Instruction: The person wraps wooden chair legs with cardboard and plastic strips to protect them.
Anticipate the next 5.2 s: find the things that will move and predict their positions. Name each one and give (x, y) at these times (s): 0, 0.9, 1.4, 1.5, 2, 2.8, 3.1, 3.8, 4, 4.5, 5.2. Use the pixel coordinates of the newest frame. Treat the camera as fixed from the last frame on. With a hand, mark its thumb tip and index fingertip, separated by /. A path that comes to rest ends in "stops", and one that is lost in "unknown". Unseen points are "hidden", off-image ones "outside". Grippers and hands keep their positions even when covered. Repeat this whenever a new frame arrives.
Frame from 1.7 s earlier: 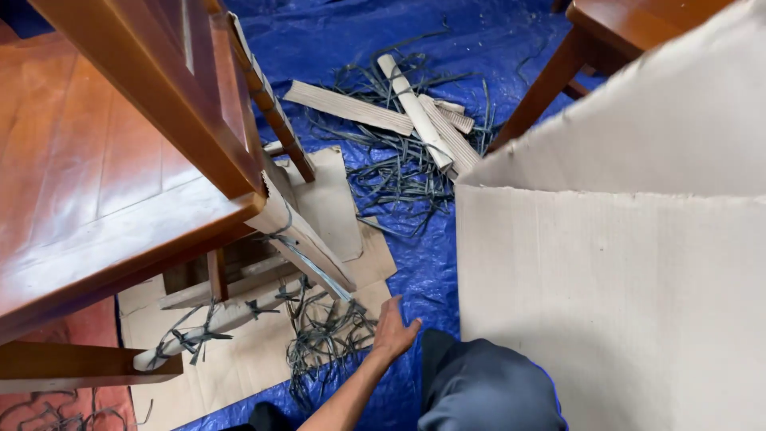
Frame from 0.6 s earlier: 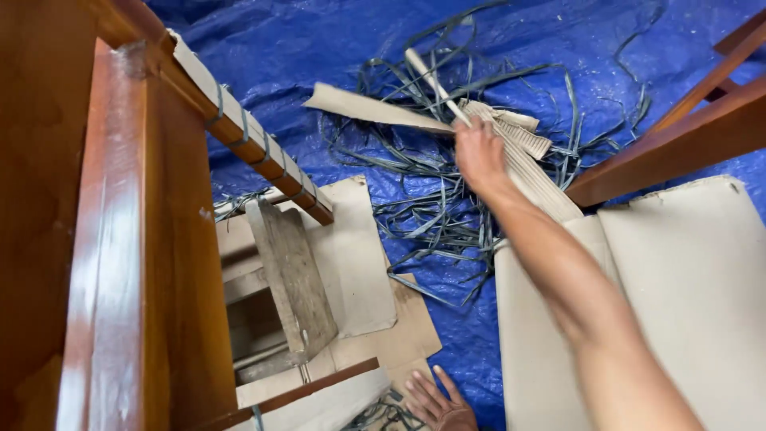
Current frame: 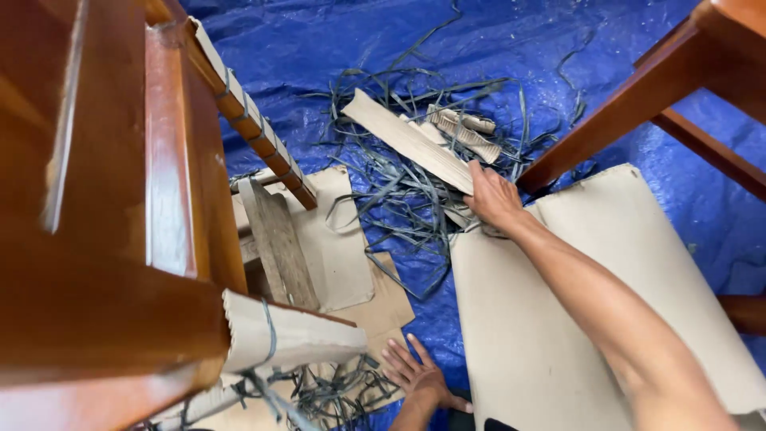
bundle of corrugated cardboard strips: (437, 158) (656, 348) outside stops
dark plastic tie strip: hidden hidden hidden hidden hidden outside (379, 415) (381, 289) (374, 305) (337, 371) outside
left hand: (471, 405)/(403, 335) (418, 425)/(407, 396) outside/(334, 424) outside/(322, 429) outside outside (375, 413)/(376, 414) (354, 285)/(356, 262) (331, 308)/(340, 297) (327, 402)/(327, 386) outside
right hand: (469, 200)/(478, 172) (661, 294)/(663, 259) (603, 316)/(599, 287) (566, 314)/(563, 292) (406, 405)/(398, 391) outside/(408, 424) outside/(397, 426) (410, 276)/(394, 265) (409, 294)/(407, 286) (416, 408)/(419, 402) outside

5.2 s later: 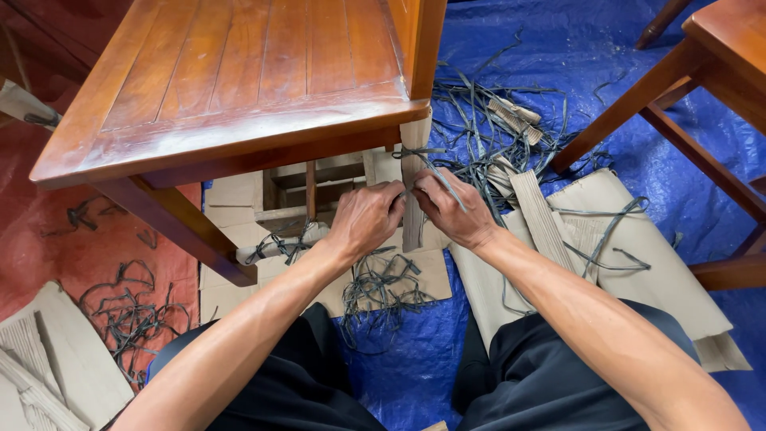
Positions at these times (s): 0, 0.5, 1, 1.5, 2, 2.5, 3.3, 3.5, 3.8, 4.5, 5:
dark plastic tie strip: (408, 189) (402, 176) (400, 168) (404, 172) (406, 169) (408, 161) (412, 161) (411, 161) (413, 160) (412, 159) (414, 173)
left hand: (402, 199)/(399, 194) (409, 193)/(408, 189) (393, 188)/(388, 172) (405, 182)/(398, 177) (399, 183)/(405, 161) (407, 165)/(408, 172) (397, 163)/(396, 168) (395, 162)/(395, 166) (392, 158)/(392, 162) (403, 162)/(393, 159) (409, 165)/(408, 171)
right hand: (418, 193)/(420, 185) (416, 183)/(409, 171) (411, 173)/(407, 166) (412, 173)/(406, 167) (413, 176)/(410, 173) (429, 178)/(422, 168) (440, 164)/(446, 162) (428, 170)/(435, 158) (434, 166)/(436, 159) (428, 165)/(433, 166) (422, 173)/(420, 181)

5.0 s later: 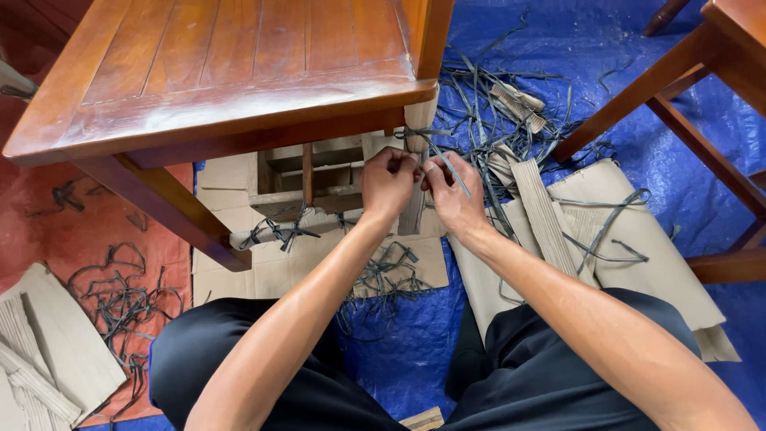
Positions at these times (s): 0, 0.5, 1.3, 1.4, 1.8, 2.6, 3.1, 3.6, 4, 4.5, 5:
dark plastic tie strip: hidden hidden hidden hidden hidden hidden hidden hidden (395, 257) (475, 155) (414, 144)
left hand: (413, 155)/(411, 161) (414, 156)/(420, 161) (413, 156)/(413, 163) (412, 157)/(411, 160) (411, 157)/(406, 159) (413, 158)/(410, 155) (407, 154)/(403, 151) (388, 167)/(387, 156) (383, 167)/(383, 156) (382, 172)/(386, 163) (398, 148)/(391, 131)
right hand: (426, 164)/(424, 172) (415, 175)/(411, 182) (420, 166)/(418, 173) (420, 165)/(416, 169) (423, 161)/(416, 166) (425, 155)/(418, 168) (433, 154)/(426, 165) (422, 254)/(424, 254) (401, 266)/(401, 264) (489, 158)/(480, 157) (430, 140)/(428, 135)

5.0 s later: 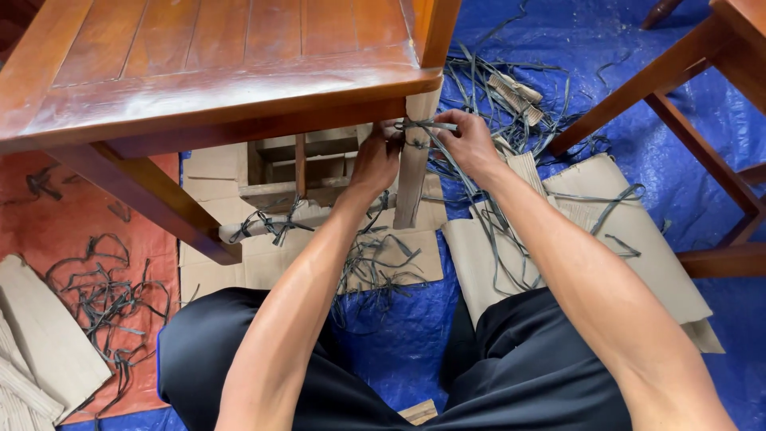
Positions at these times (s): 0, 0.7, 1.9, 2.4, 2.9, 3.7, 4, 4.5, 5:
dark plastic tie strip: (416, 134) (397, 151) (422, 176) (417, 179) (422, 171) (412, 162) stops
left hand: (399, 137)/(392, 120) (389, 164)/(383, 167) (418, 166)/(416, 171) (412, 168)/(409, 171) (420, 164)/(416, 180) (397, 164)/(397, 169) (389, 158)/(391, 158) (389, 158)/(388, 156) (397, 159)/(393, 155)
right hand: (433, 130)/(431, 125) (436, 184)/(440, 180) (426, 189)/(418, 178) (424, 186)/(422, 178) (431, 182)/(430, 174) (443, 164)/(448, 162) (447, 166)/(453, 169) (430, 174)/(441, 158) (435, 159)/(438, 164)

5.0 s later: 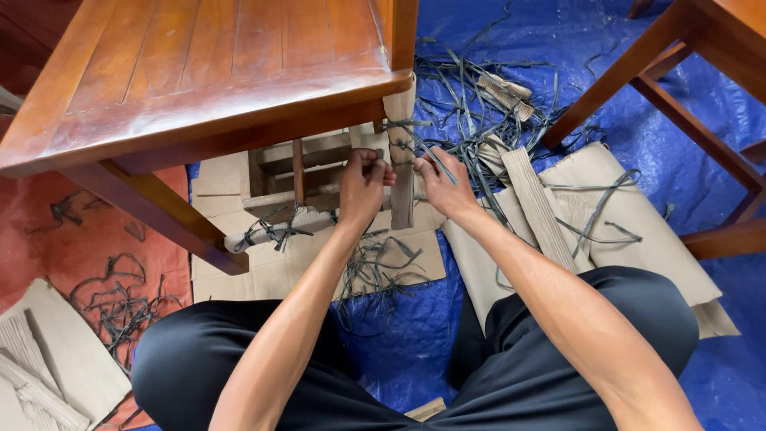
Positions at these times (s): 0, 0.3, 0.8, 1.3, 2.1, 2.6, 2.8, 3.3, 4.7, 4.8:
left hand: (381, 161)/(377, 158) (393, 167)/(388, 169) (395, 166)/(401, 171) (396, 166)/(402, 173) (399, 167)/(388, 166) (402, 169)/(400, 161) (398, 167)/(394, 165) (390, 164)/(386, 161) stops
right hand: (417, 158)/(421, 163) (417, 161)/(416, 166) (405, 177)/(398, 185) (407, 174)/(404, 181) (413, 160)/(407, 165) (413, 159)/(408, 165) (410, 162)/(408, 168) (411, 166)/(410, 175) (408, 173)/(416, 163) (410, 171)/(416, 167)

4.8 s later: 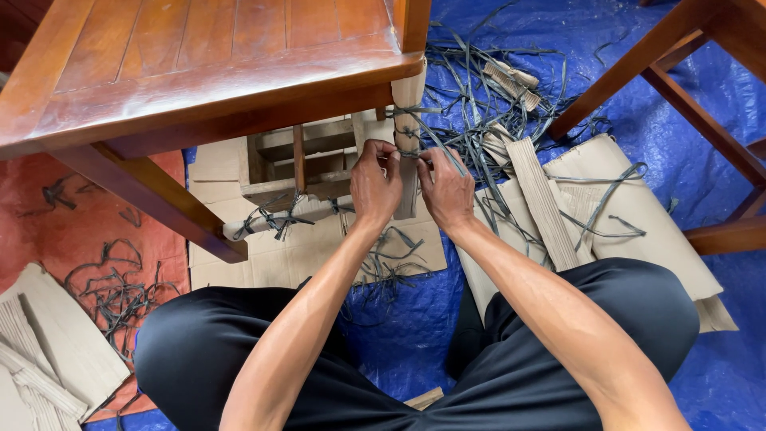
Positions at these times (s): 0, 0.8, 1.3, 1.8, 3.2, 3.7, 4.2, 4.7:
dark plastic tie strip: hidden hidden hidden hidden (435, 226) (418, 164) (390, 160) (402, 195)
left hand: (394, 154)/(391, 151) (392, 154)/(387, 152) (394, 197)/(391, 197) (362, 282)/(357, 265) (397, 246)/(401, 239) (382, 164)/(390, 131) (376, 170)/(379, 171) (387, 203)/(387, 203)
right hand: (418, 163)/(425, 159) (426, 172)/(427, 169) (433, 195)/(439, 188) (434, 259)/(436, 255) (439, 211)/(432, 212) (420, 157)/(419, 153) (436, 177)/(439, 177) (414, 198)/(418, 195)

